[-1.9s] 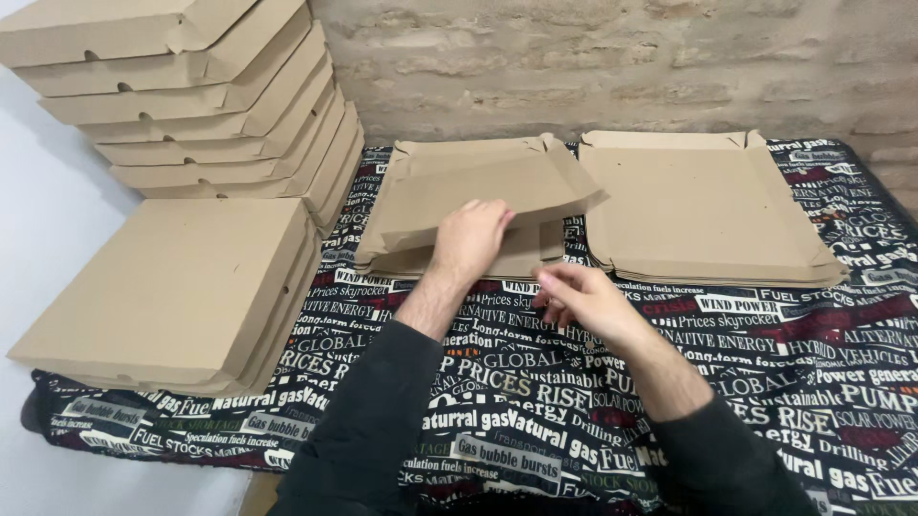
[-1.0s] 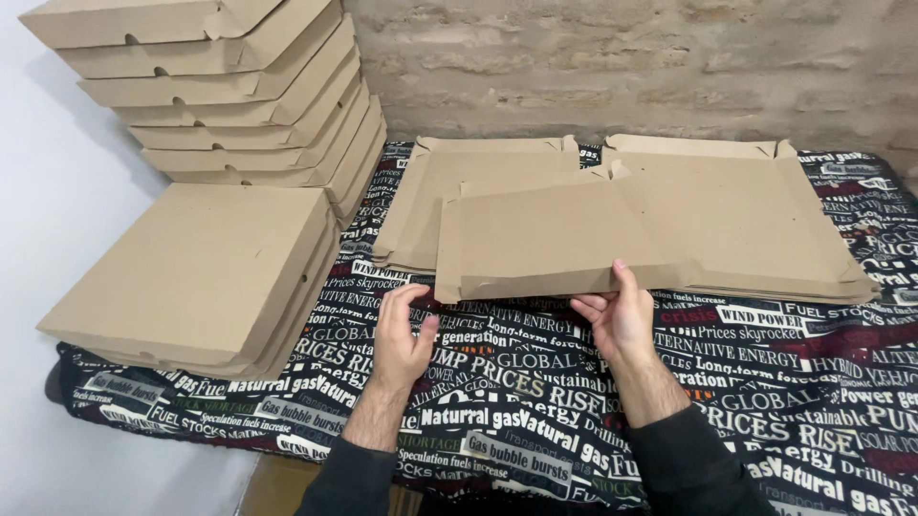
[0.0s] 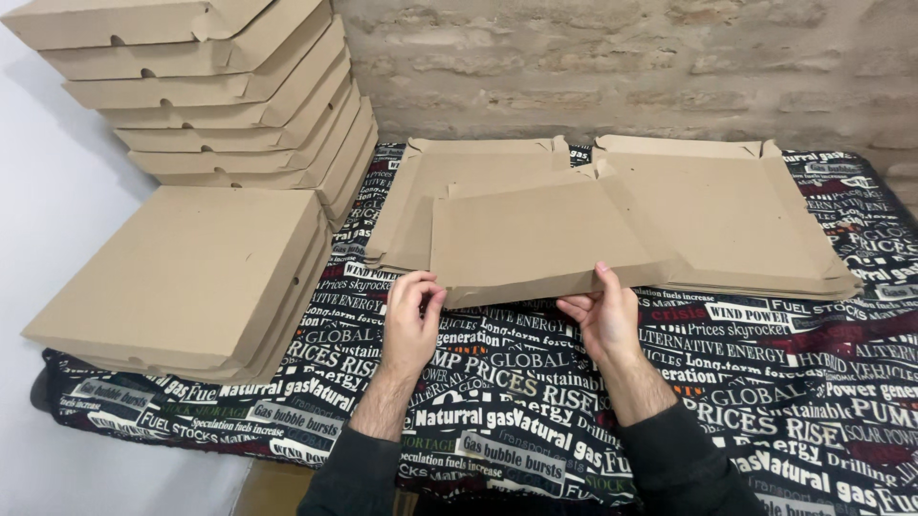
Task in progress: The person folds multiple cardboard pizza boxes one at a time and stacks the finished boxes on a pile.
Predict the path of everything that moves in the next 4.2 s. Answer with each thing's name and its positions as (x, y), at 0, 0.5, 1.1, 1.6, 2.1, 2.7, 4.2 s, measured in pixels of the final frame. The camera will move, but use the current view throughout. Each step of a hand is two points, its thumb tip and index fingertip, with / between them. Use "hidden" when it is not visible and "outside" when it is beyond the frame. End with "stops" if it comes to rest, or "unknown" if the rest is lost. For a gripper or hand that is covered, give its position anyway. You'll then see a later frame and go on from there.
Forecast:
cardboard pizza box base: (542, 239) (547, 238) (524, 277) (589, 231) (589, 237) (591, 234) (551, 239)
left hand: (442, 291)/(439, 294) (460, 298)/(451, 283) (406, 300)/(403, 297) (511, 328)/(502, 295) (508, 320)/(503, 318) (509, 306)/(504, 304) (496, 307)/(486, 278)
right hand: (600, 264)/(588, 272) (595, 265)/(582, 272) (639, 249)/(605, 254) (629, 265)/(623, 261) (635, 261)/(626, 262) (630, 262)/(623, 262) (621, 256)/(626, 269)

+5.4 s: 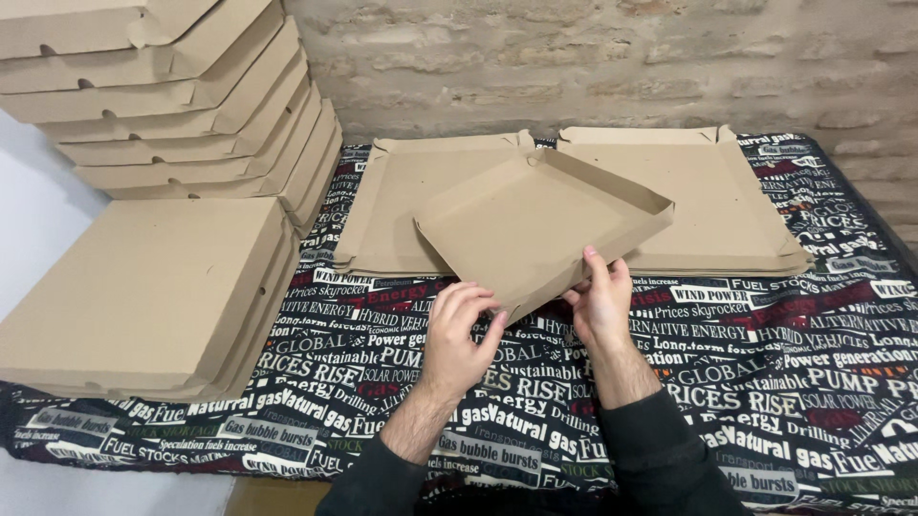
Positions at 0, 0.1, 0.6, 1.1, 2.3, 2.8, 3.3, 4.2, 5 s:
cardboard pizza box base: (542, 229) (542, 229) (520, 252) (527, 238) (498, 241) (470, 254) (458, 239) (440, 241) (440, 241)
left hand: (507, 315)/(499, 304) (512, 316)/(500, 296) (406, 295)/(409, 291) (497, 328)/(487, 297) (504, 349)/(500, 345) (447, 357)/(446, 354) (378, 311)/(368, 295) (600, 260)/(596, 260) (598, 256)/(595, 255)
right hand: (590, 247)/(596, 249) (588, 247)/(594, 247) (652, 238)/(607, 243) (589, 252)/(589, 254) (580, 247)/(573, 250) (589, 239)/(604, 228) (543, 262)/(569, 261) (669, 317)/(675, 332) (666, 327)/(673, 344)

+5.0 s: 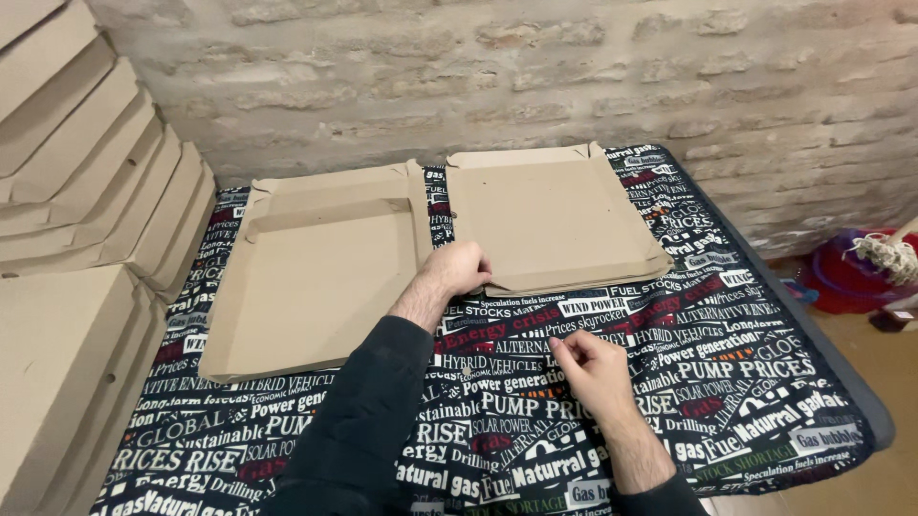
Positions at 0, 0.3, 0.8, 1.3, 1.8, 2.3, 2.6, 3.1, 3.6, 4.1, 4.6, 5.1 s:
cardboard pizza box lid: (548, 215) (548, 215) (548, 215) (548, 215) (549, 214) (550, 198) (572, 212) (570, 270) (573, 273) (578, 275) (580, 272) (546, 287)
left hand: (490, 279)/(489, 278) (499, 290)/(496, 285) (495, 289)/(493, 286) (489, 290)/(490, 291) (496, 281)/(494, 288) (514, 240)/(509, 245) (550, 264)/(548, 261) (544, 366)/(545, 334) (516, 354)/(513, 354) (522, 349)/(517, 348) (478, 339)/(478, 332) (399, 318)/(414, 324)
right hand: (555, 344)/(563, 360) (555, 345)/(562, 361) (554, 346)/(565, 367) (554, 346)/(567, 368) (554, 345)/(565, 366) (553, 346)/(564, 366) (598, 313)/(593, 309) (606, 309)/(605, 309) (606, 303)/(607, 304) (599, 305)/(600, 305) (702, 327)/(642, 286) (665, 305)/(631, 303)

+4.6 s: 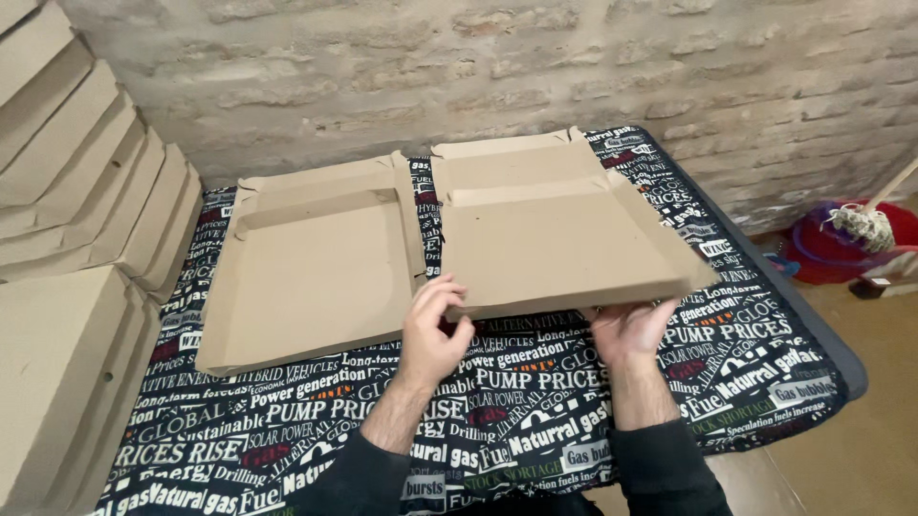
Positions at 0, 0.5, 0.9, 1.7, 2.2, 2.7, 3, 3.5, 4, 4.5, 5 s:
cardboard pizza box lid: (562, 247) (530, 262) (549, 236) (565, 235) (562, 234) (550, 250) (525, 278) (566, 239) (569, 250) (568, 240) (535, 269)
left hand: (468, 317)/(467, 309) (389, 300)/(403, 304) (450, 298)/(444, 267) (512, 326)/(508, 323) (514, 331)/(508, 322) (455, 312)/(452, 309) (396, 313)/(394, 309) (537, 354)/(527, 331) (526, 341)/(521, 336) (526, 335)/(516, 322) (409, 313)/(416, 315)
right hand: (681, 291)/(624, 258) (646, 275)/(614, 275) (636, 267)/(607, 262) (610, 283)/(596, 277) (601, 285)/(592, 278) (684, 290)/(614, 253) (646, 274)/(605, 264) (610, 286)/(611, 277) (616, 281)/(617, 277) (608, 286)/(612, 275) (666, 273)/(609, 260)

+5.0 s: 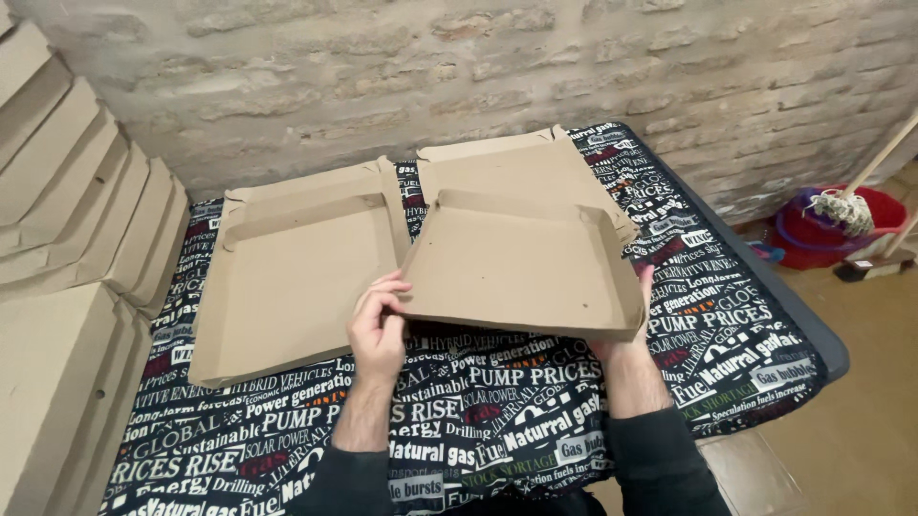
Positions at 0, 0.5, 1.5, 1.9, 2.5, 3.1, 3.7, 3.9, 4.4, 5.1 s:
cardboard pizza box lid: (521, 265) (539, 235) (549, 231) (560, 222) (556, 138) (347, 138) (266, 223) (264, 242) (286, 242) (281, 250)
left hand: (397, 315)/(404, 316) (495, 330)/(487, 305) (504, 328)/(495, 332) (488, 331)/(479, 331) (255, 375)/(217, 349) (257, 374)/(235, 362) (258, 377)/(239, 365) (258, 377)/(238, 366) (257, 378)/(236, 366) (255, 378)/(221, 359)
right hand: (649, 264)/(593, 253) (603, 268)/(592, 262) (603, 277)/(599, 270) (610, 277)/(611, 268) (582, 185)/(594, 168) (387, 163)/(389, 125) (269, 235)/(258, 205) (271, 259)/(263, 236) (310, 273)/(295, 244) (290, 295)/(280, 269)

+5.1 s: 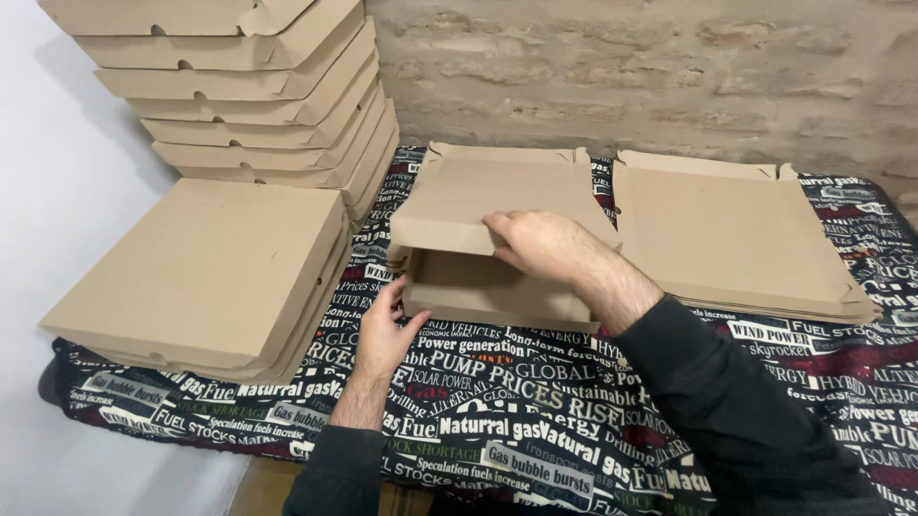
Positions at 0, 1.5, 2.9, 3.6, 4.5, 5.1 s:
cardboard pizza box lid: (503, 211) (506, 242) (509, 244) (502, 226) (182, 259) (182, 252)
left hand: (426, 315)/(405, 288) (424, 321)/(417, 275) (429, 314)/(407, 279) (476, 300)/(455, 302) (66, 322)/(78, 323) (149, 322)/(79, 304)
right hand: (499, 254)/(493, 228) (592, 329)/(597, 271) (602, 308)/(601, 294) (608, 321)/(615, 285) (593, 329)/(586, 319) (592, 332)/(583, 327)

